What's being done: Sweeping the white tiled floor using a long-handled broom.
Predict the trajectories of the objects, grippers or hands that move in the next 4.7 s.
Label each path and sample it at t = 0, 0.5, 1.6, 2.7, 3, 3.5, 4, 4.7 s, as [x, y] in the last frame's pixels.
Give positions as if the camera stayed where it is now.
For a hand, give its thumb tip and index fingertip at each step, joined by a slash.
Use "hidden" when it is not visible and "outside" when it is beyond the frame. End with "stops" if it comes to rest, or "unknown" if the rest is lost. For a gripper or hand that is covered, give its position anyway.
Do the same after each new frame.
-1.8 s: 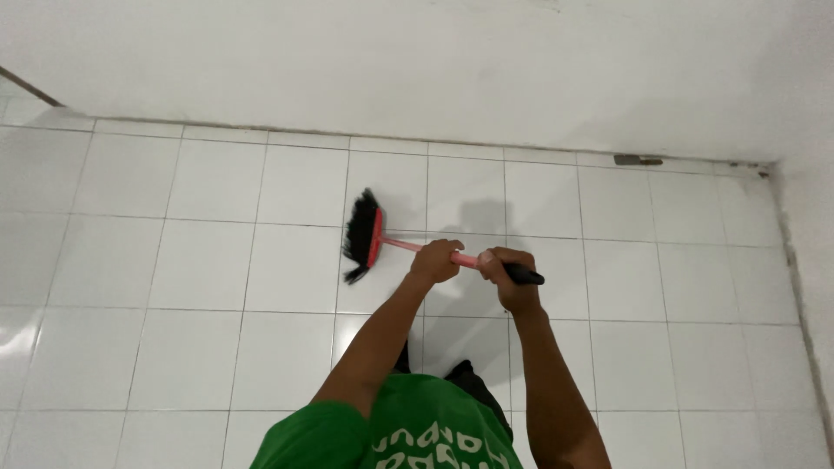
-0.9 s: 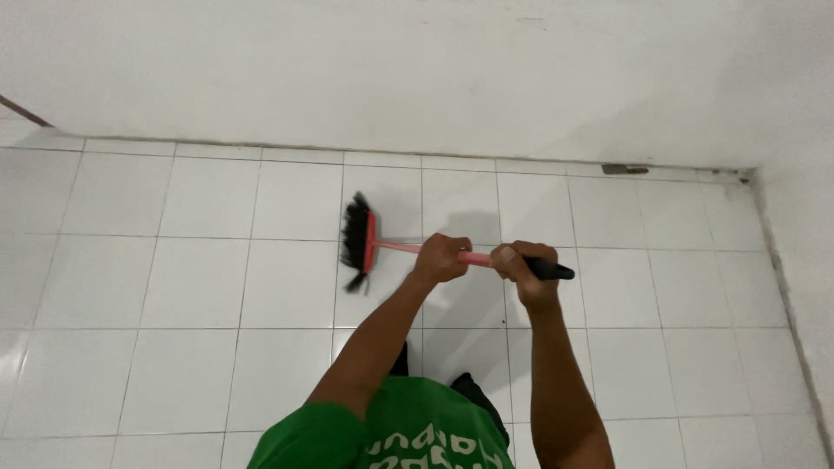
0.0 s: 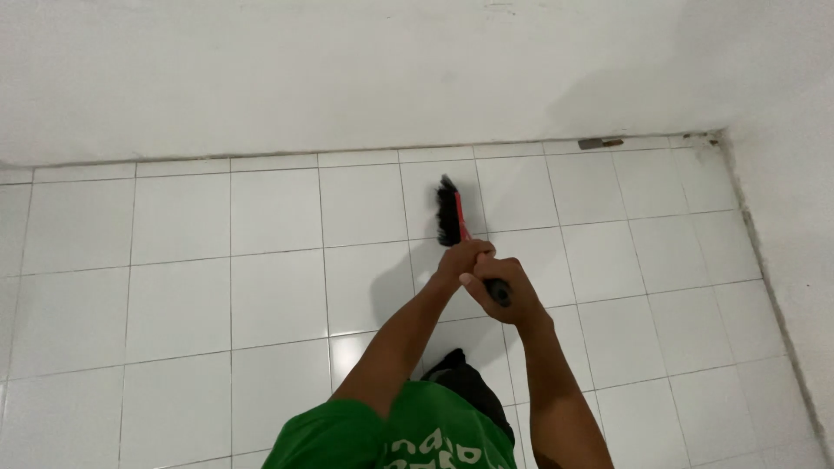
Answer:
red broom with black bristles: [467, 236] [379, 227] [491, 142] [335, 126] [399, 104] [433, 92] [489, 113] [532, 116]
left hand: [488, 260]/[489, 258] [434, 240]/[438, 223] [517, 182]/[520, 176] [376, 150]/[380, 143] [441, 130]/[445, 130] [479, 125]/[488, 123] [513, 161]/[518, 162] [546, 166]/[546, 167]
right hand: [465, 276]/[489, 287] [467, 235]/[471, 252] [525, 148]/[538, 164] [393, 103]/[398, 122] [448, 72]/[452, 93] [511, 49]/[516, 71] [562, 111]/[567, 130] [607, 136]/[606, 143]

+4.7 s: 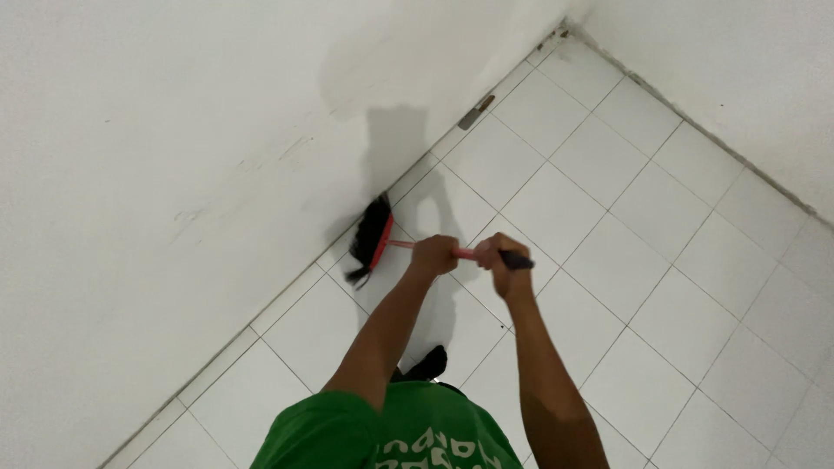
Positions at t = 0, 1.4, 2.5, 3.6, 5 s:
red broom with black bristles: [408, 245] [403, 201] [407, 243] outside [448, 279]
left hand: [454, 255]/[455, 255] [434, 246]/[439, 244] [440, 292]/[442, 292] outside [441, 335]/[436, 328]
right hand: [491, 250]/[494, 262] [451, 229]/[445, 251] [483, 312]/[471, 326] outside [442, 339]/[424, 339]

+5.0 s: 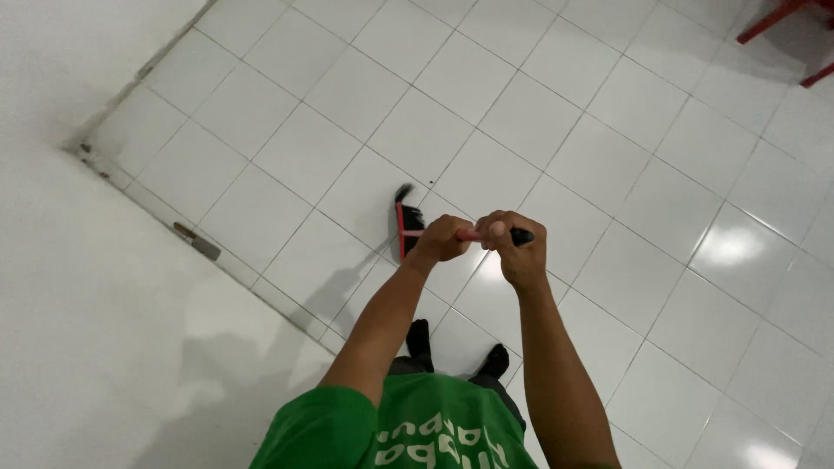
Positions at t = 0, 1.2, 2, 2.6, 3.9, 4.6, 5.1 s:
red broom with black bristles: [420, 233] [473, 232] [420, 199] [600, 204] [608, 111] [436, 95] [417, 82]
left hand: [468, 237]/[462, 243] [525, 253]/[525, 256] [490, 214]/[488, 217] [627, 251]/[629, 254] [652, 158]/[650, 160] [481, 123]/[482, 128] [471, 116]/[472, 116]
right hand: [496, 223]/[493, 244] [597, 254]/[585, 281] [637, 191]/[594, 210] [730, 254]/[718, 277] outside/[819, 139] [558, 36]/[547, 79] [571, 32]/[551, 68]

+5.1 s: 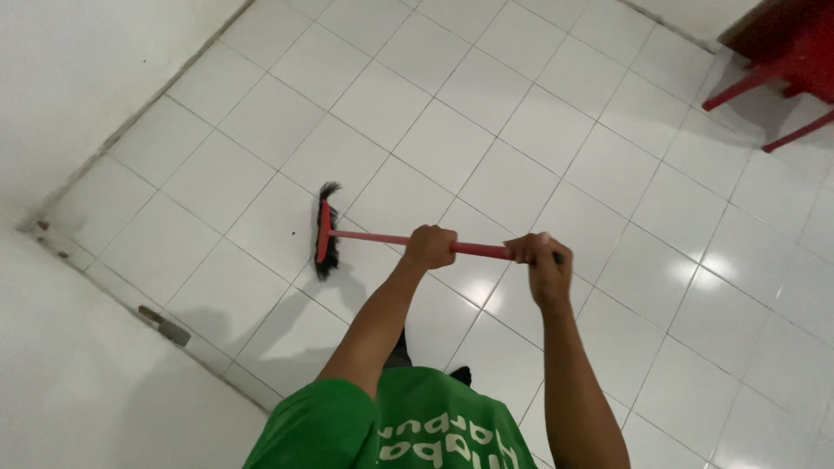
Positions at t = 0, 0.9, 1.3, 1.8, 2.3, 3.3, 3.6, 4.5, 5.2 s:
red broom with black bristles: [390, 238] [402, 211] [323, 209] [468, 170] [513, 128] [448, 124] [528, 88] [350, 116] [446, 62]
left hand: [448, 252]/[448, 250] [450, 227]/[456, 230] [386, 219]/[387, 222] [529, 189]/[530, 196] [540, 161]/[546, 161] [501, 147]/[502, 148] [573, 128]/[575, 133] [397, 144]/[401, 142] [503, 103]/[502, 108]
right hand: [545, 229]/[526, 258] [483, 198]/[479, 230] [446, 178]/[438, 212] [652, 145]/[633, 186] [583, 123]/[576, 152] [638, 71]/[609, 104] [731, 43]/[690, 88] [452, 59]/[452, 90] [607, 3]/[587, 51]

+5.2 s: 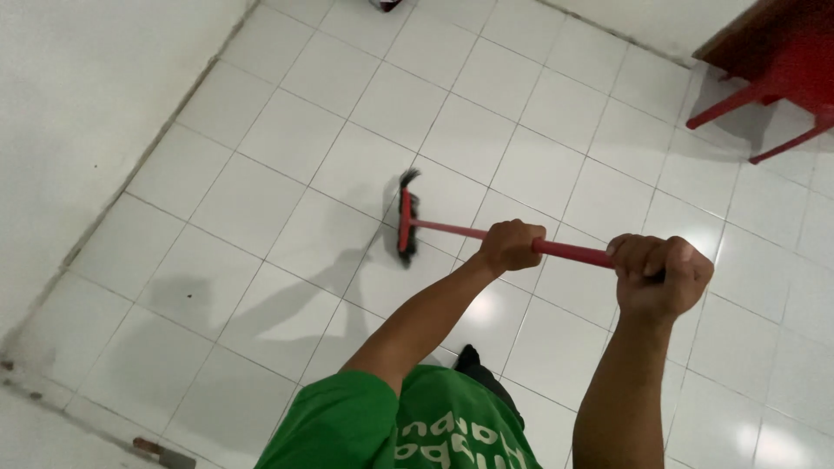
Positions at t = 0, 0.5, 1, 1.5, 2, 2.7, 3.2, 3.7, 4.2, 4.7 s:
red broom with black bristles: [467, 232] [424, 233] [327, 255] [454, 185] [492, 126] [408, 146] [511, 85] [482, 92] [406, 117] [402, 102]
left hand: [527, 247]/[527, 253] [473, 252]/[477, 248] [388, 253]/[390, 256] [513, 203]/[513, 208] [527, 160]/[532, 161] [451, 167]/[455, 167] [552, 132]/[553, 131] [516, 135]/[510, 136] [452, 149]/[453, 148] [462, 132]/[464, 130]
right hand: [684, 242]/[657, 278] [508, 239]/[507, 270] [437, 223]/[442, 255] [660, 159]/[635, 198] [594, 102]/[590, 142] [553, 93]/[548, 130] [666, 64]/[645, 105] [556, 78]/[550, 114] [529, 55]/[525, 95] [564, 36]/[554, 79]

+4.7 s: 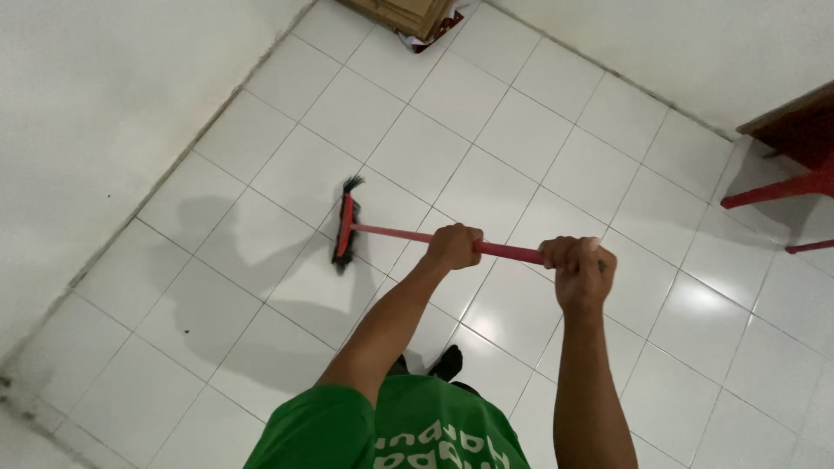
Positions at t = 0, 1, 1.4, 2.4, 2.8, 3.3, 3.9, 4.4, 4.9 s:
red broom with black bristles: [409, 236] [342, 254] [320, 251] [409, 211] [348, 207] [313, 214] [383, 186] [424, 120] [352, 134]
left hand: [473, 254]/[475, 250] [400, 254]/[402, 253] [385, 256]/[389, 256] [447, 243]/[453, 233] [404, 218]/[406, 224] [375, 216]/[378, 222] [454, 207]/[454, 208] [464, 157]/[469, 154] [401, 148]/[406, 150]
right hand: [592, 233]/[575, 270] [439, 220]/[442, 256] [434, 219]/[432, 254] [446, 247]/[453, 273] [410, 198]/[418, 234] [373, 183]/[382, 219] [536, 185]/[529, 228] [481, 108]/[489, 143] [451, 63]/[454, 99]

